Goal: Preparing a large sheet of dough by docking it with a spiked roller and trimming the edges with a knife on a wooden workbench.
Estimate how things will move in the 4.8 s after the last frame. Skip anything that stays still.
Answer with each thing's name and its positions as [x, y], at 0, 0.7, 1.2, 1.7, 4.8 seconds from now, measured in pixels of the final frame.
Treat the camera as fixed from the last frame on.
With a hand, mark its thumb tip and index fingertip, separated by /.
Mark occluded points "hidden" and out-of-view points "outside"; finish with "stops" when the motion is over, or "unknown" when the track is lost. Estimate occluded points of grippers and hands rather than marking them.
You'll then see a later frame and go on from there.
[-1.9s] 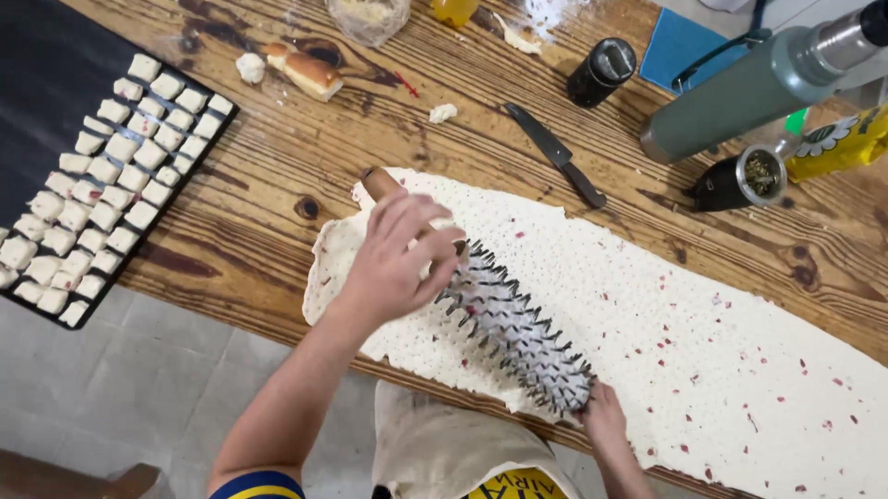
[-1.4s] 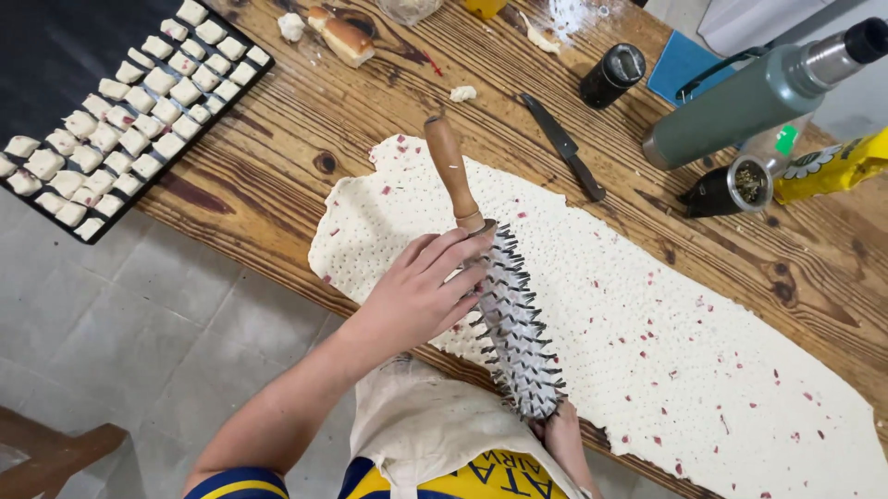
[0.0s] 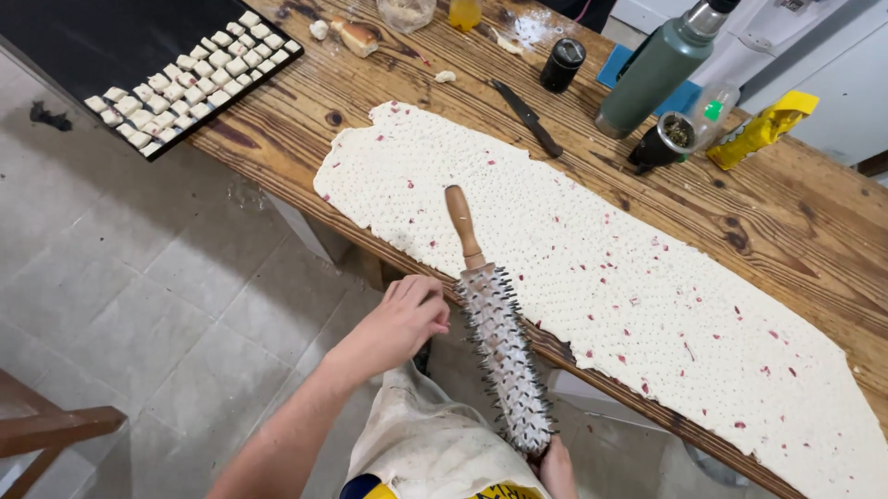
spiked roller with wooden handles: [506, 360] [551, 328] [533, 268] [391, 22] outside
black kitchen knife: [527, 118] [527, 118] [527, 118] [527, 118] [533, 98]
left hand: [443, 328]/[435, 325] [308, 190]/[309, 188] [298, 109]/[302, 107] [317, 122]/[307, 100] [278, 348]/[280, 342]
right hand: [524, 454]/[543, 439] [550, 412]/[544, 416] [521, 350]/[533, 351] [413, 21]/[408, 54] [536, 131]/[552, 115]

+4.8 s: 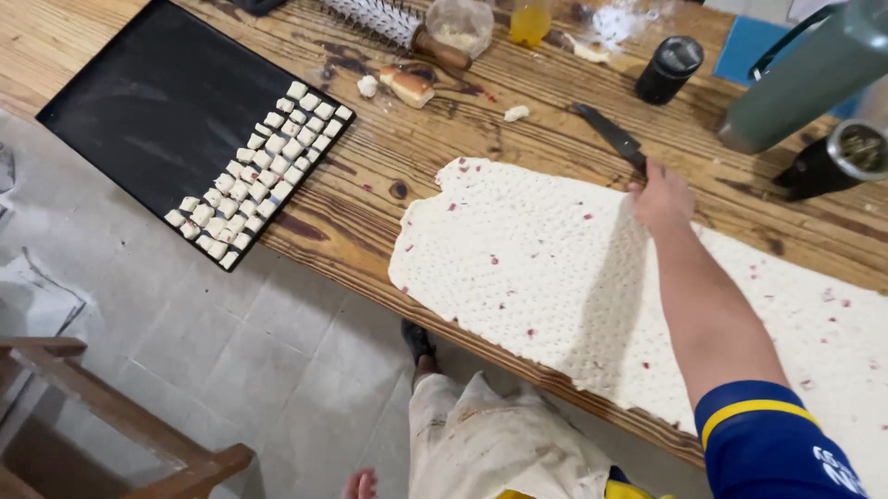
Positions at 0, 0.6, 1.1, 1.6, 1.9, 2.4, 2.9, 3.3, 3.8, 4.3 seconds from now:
black kitchen knife: [623, 143] [514, 164] [386, 137] [332, 166] [327, 190] [355, 181] [350, 177] [368, 171] [335, 211] [339, 208]
small dough scrap: hidden hidden [420, 152] [411, 177] [415, 182] [422, 190] [411, 162] [417, 168] [406, 156] hidden
left hand: [367, 464]/[369, 455] [397, 153]/[408, 165] [449, 135]/[447, 129] [449, 171]/[466, 152] [409, 206]/[421, 195] [424, 190]/[428, 187] [418, 188]/[429, 171] [428, 193]/[432, 182] [407, 162]/[411, 162] [410, 168]/[419, 152]
right hand: [631, 183]/[650, 158] [513, 196]/[533, 193] [388, 191]/[420, 173] [351, 234]/[378, 217] [346, 264]/[384, 243] [365, 214]/[393, 198] [360, 213]/[393, 197] [371, 207]/[400, 192] [355, 264]/[392, 246] [353, 260]/[382, 236]

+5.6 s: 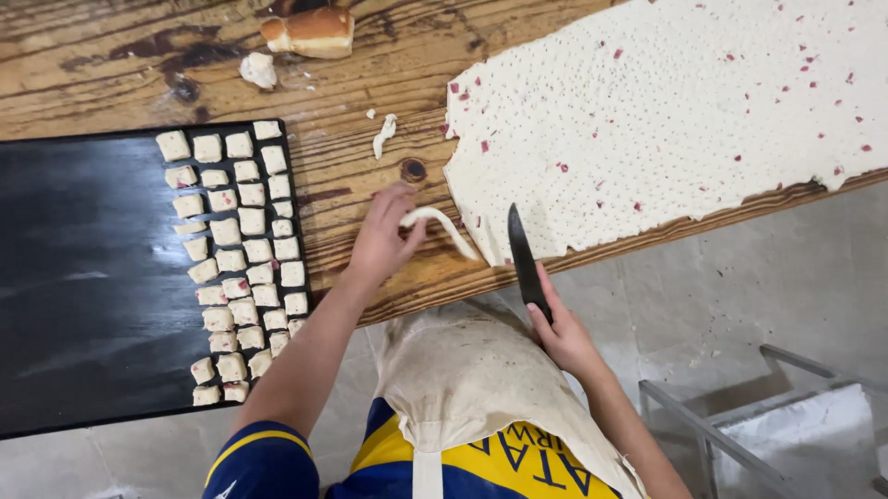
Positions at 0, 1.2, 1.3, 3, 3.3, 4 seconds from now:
black kitchen knife: [530, 284] [553, 285] [547, 291] hidden [642, 419] [870, 312]
thin curved dough strip: [444, 225] [433, 163] [431, 172] outside [551, 10] hidden
left hand: [426, 219]/[418, 209] [438, 178]/[438, 156] [432, 199]/[434, 170] outside [619, 129]/[597, 84] outside
right hand: [530, 311]/[534, 265] [547, 312]/[548, 295] [543, 313]/[547, 288] unknown

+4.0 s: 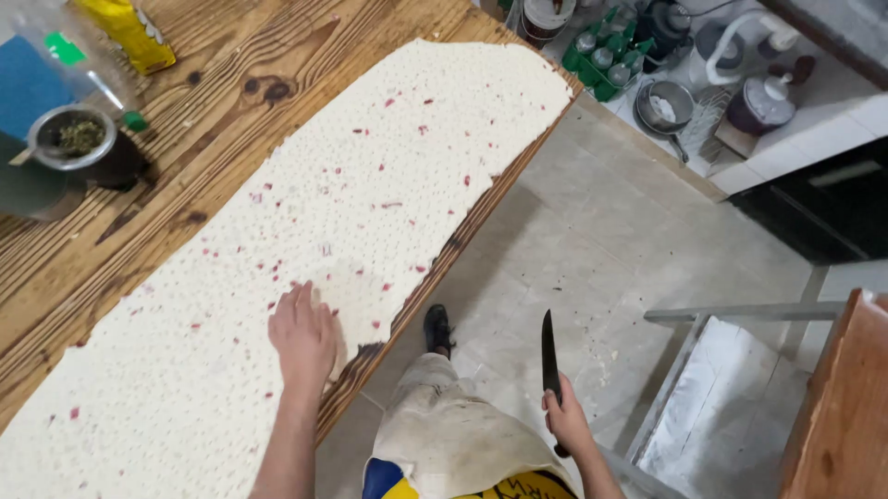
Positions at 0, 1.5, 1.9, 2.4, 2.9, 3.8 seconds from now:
black kitchen knife: [552, 381] [477, 16] [529, 15] [560, 39] [588, 58] [611, 27]
bunch of thin dough trimmings: hidden [432, 38] [432, 38] [432, 38] [525, 54] [437, 51]
left hand: [322, 310]/[309, 287] [451, 45]/[419, 38] [494, 33]/[471, 23] [531, 47]/[506, 35] [534, 59]/[534, 52] [448, 38]/[441, 46]
right hand: [553, 396]/[551, 377] [519, 6]/[481, 15] [574, 7]/[540, 17] [598, 48]/[565, 41] [601, 66]/[580, 42] [618, 38]/[609, 12]

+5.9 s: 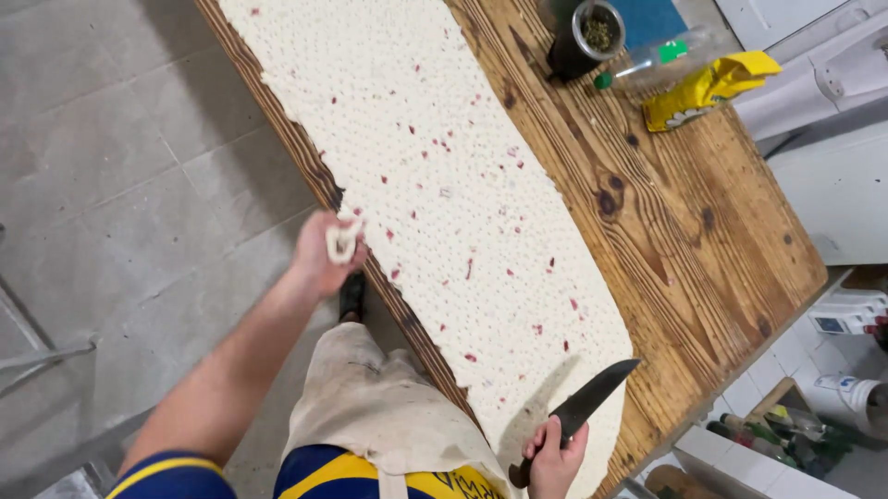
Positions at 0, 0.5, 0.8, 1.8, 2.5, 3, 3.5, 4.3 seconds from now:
black kitchen knife: [576, 412] [509, 348] [501, 314] [335, 53] outside outside outside outside
bunch of thin dough trimmings: [341, 241] [424, 122] [414, 69] outside stops
left hand: [338, 213]/[362, 218] [407, 89]/[420, 91] [258, 148]/[271, 146] outside outside outside unknown
right hand: [554, 415]/[558, 421] [486, 362]/[490, 363] [483, 321]/[502, 305] [318, 57]/[350, 46] outside outside outside [217, 2]/outside

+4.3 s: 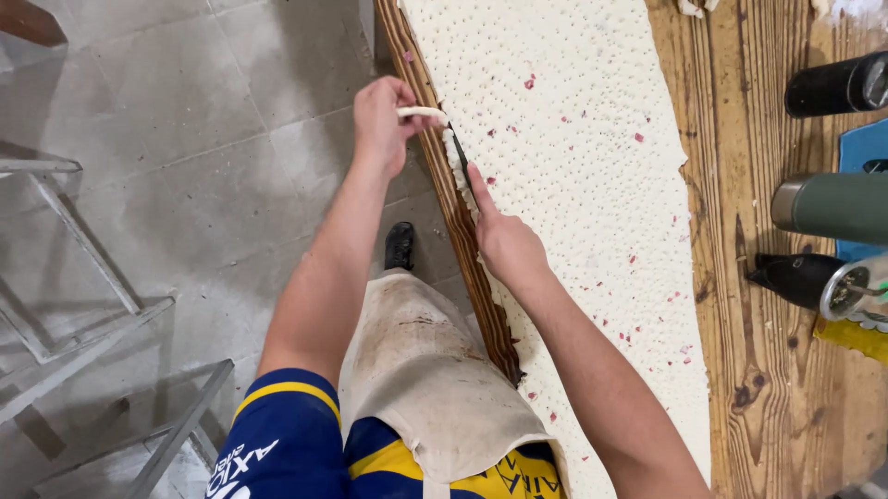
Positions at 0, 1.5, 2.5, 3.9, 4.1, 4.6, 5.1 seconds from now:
black kitchen knife: [465, 172] [526, 375] outside outside outside outside outside
long ragged dough strip: [433, 116] [506, 283] stops
left hand: [401, 87]/[415, 91] [520, 309]/[523, 306] [555, 412]/[567, 400] outside outside outside outside
right hand: [483, 223]/[476, 167] [549, 437]/[539, 387] outside outside outside outside outside

